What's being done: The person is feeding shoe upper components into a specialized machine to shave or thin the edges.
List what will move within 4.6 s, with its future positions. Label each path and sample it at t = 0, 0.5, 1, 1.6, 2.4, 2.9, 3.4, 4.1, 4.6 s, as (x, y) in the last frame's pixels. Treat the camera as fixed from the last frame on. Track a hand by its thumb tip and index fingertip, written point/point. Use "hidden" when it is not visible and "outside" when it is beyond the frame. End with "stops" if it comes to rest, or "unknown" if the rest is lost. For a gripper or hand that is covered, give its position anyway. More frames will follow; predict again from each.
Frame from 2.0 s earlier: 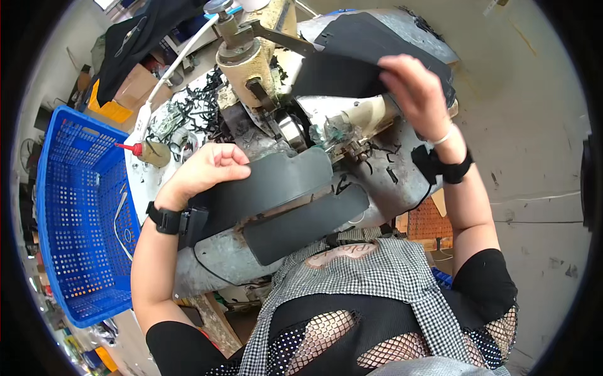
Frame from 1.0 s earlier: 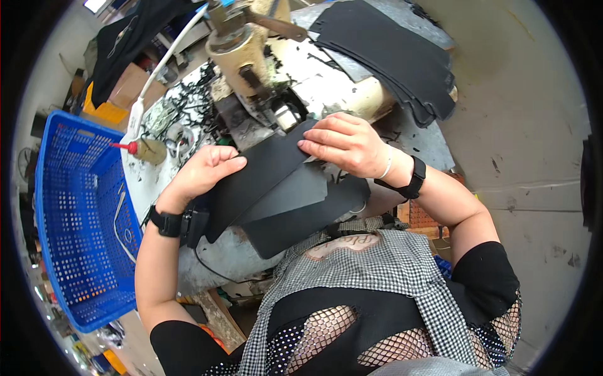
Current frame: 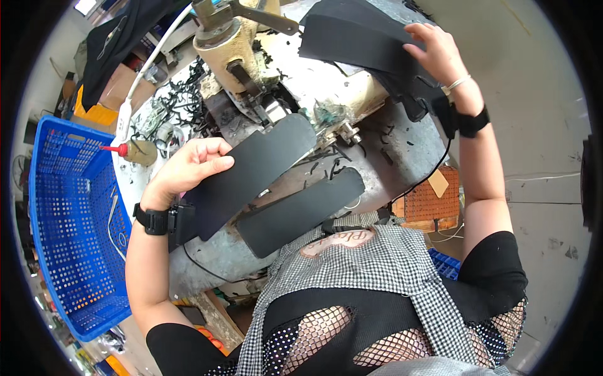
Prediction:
black shoe upper piece: (253, 172) (256, 186) (226, 183) (398, 68) (412, 155) (408, 173) (375, 178) (353, 55) (381, 38)
fanned pile of black shoe upper pieces: (391, 77) (391, 77) (391, 77) (391, 77) (391, 77) (391, 77) (391, 77) (370, 44) (389, 45)
left hand: (233, 163)/(233, 165) (237, 187)/(240, 172) (194, 187)/(191, 172) (239, 178)/(240, 174) (381, 166)/(391, 153) (371, 184)/(377, 177) (341, 191)/(343, 187) (365, 53)/(368, 89) (389, 54)/(353, 47)
right hand: (403, 51)/(402, 35) (318, 163)/(301, 152) (297, 153)/(277, 140) (421, 70)/(415, 62) (421, 165)/(408, 152) (408, 197)/(400, 180) (381, 200)/(374, 182) (372, 25)/(385, 18) (384, 30)/(382, 37)

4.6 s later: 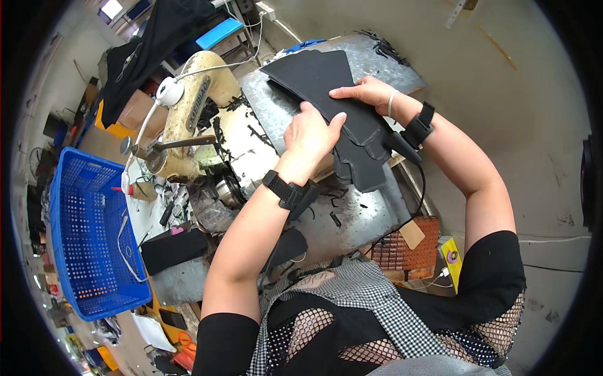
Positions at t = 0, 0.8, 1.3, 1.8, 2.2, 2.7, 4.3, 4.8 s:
neat stack of black shoe upper pieces: (287, 249) (287, 249) (287, 249) (255, 257) (265, 254) (272, 252) (253, 260) (249, 270)
left hand: (339, 120)/(307, 113) (292, 219)/(292, 210) (187, 259)/(172, 225) (184, 263)/(179, 230) (226, 282)/(221, 255) (244, 278)/(239, 246) (237, 273)/(231, 246) (231, 269)/(232, 258)
right hand: (332, 96)/(341, 97) (379, 109)/(380, 91) (257, 235)/(246, 228) (258, 269)/(248, 256) (302, 242)/(297, 219) (301, 247)/(285, 228) (276, 264)/(260, 251) (263, 273)/(254, 246)

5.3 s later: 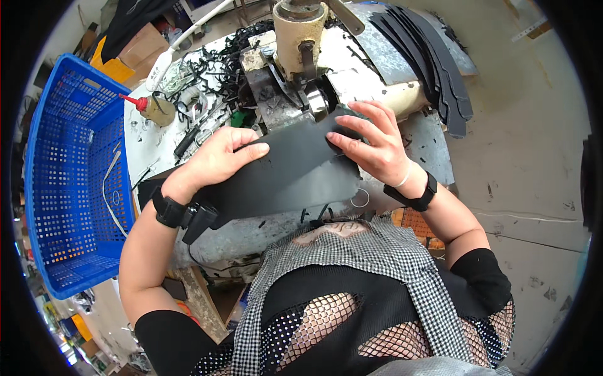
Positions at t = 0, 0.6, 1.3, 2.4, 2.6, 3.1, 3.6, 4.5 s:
neat stack of black shoe upper pieces: (287, 188) (291, 170) (279, 175) (309, 203) (303, 209) stops
black shoe upper piece: (278, 160) (266, 149) (418, 54) (398, 47) (407, 56) stops
left hand: (266, 151)/(258, 161) (261, 127)/(255, 139) (264, 158)/(260, 156) (289, 212)/(290, 193) (230, 135)/(233, 140) (229, 106)/(234, 118) (228, 102)/(236, 115) (233, 100)/(239, 118)
right hand: (349, 149)/(335, 137) (343, 129)/(334, 117) (424, 34)/(428, 29) (412, 54)/(410, 40) (374, 72)/(374, 64) (367, 74)/(368, 70) stops

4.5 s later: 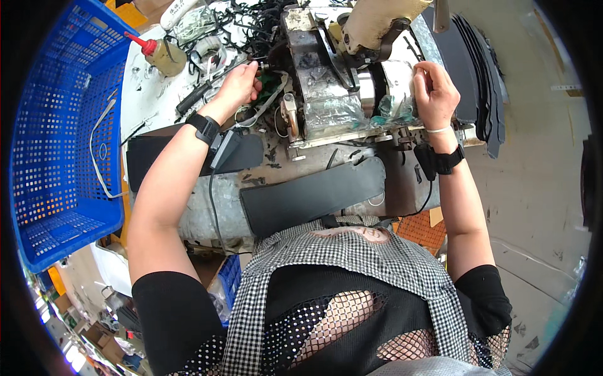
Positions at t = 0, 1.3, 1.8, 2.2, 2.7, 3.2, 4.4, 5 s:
left hand: (257, 60)/(258, 81) (264, 62)/(265, 71) (263, 60)/(262, 70) (267, 66)/(267, 71) (263, 61)/(262, 72) (264, 67)/(262, 69) (290, 154)/(282, 152) (254, 64)/(264, 73)
right hand: (419, 71)/(419, 68) (419, 72)/(419, 70) (419, 72)/(419, 69) (419, 73)/(419, 70) (418, 72)/(418, 69) (419, 73)/(419, 70) (386, 144)/(388, 140) (374, 149)/(375, 144)

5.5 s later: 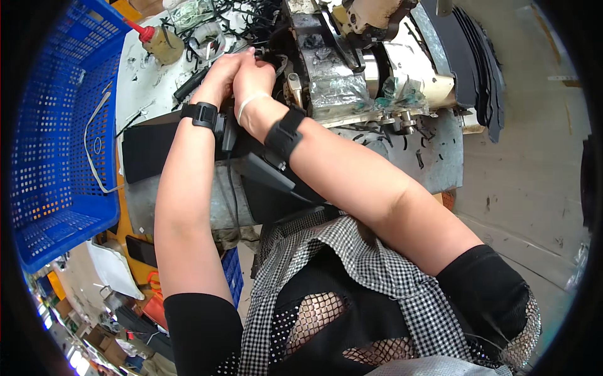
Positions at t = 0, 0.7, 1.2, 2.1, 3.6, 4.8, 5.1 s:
left hand: (253, 48)/(260, 58) (254, 47)/(257, 59) (252, 48)/(258, 59) (244, 55)/(247, 71) (248, 43)/(255, 62) (260, 43)/(261, 61) (260, 44)/(261, 62)
right hand: (250, 49)/(246, 61) (263, 43)/(254, 57) (263, 41)/(253, 59) (268, 41)/(258, 57) (257, 43)/(259, 56) (340, 182)/(334, 168) (335, 183)/(329, 170)

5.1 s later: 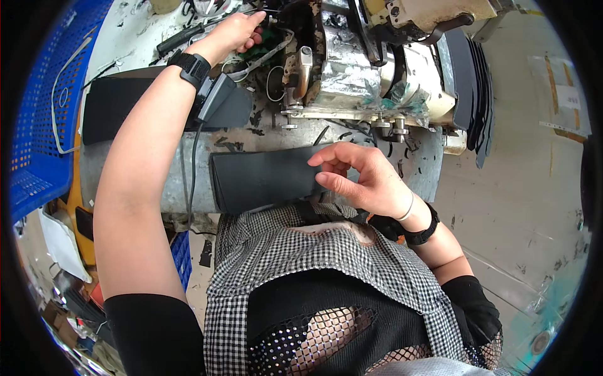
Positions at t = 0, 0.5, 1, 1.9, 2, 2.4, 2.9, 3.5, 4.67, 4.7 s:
neat stack of black shoe upper pieces: (283, 177) (283, 177) (283, 177) (283, 177) (283, 177) (307, 176) (375, 198) (375, 198) (339, 177) (338, 177)
black shoe upper piece: hidden hidden hidden (282, 174) (282, 174) (299, 171) (305, 143) (411, 95) (456, 63) (456, 63)
left hand: (267, 13)/(260, 34) (267, 16)/(261, 32) (275, 16)/(271, 26) (253, 32)/(237, 12) (252, 66)/(240, 59) (280, 179)/(284, 152) (308, 114)/(305, 109) (322, 68)/(313, 51) (288, 179)/(290, 153) (288, 179)/(289, 154)
right hand: (322, 180)/(318, 165) (324, 178)/(319, 163) (321, 180)/(318, 163) (347, 184)/(342, 139) (347, 183)/(347, 140) (338, 180)/(345, 152) (385, 137)/(390, 113) (449, 108)/(451, 91) (446, 93)/(460, 87) (446, 93)/(460, 88)

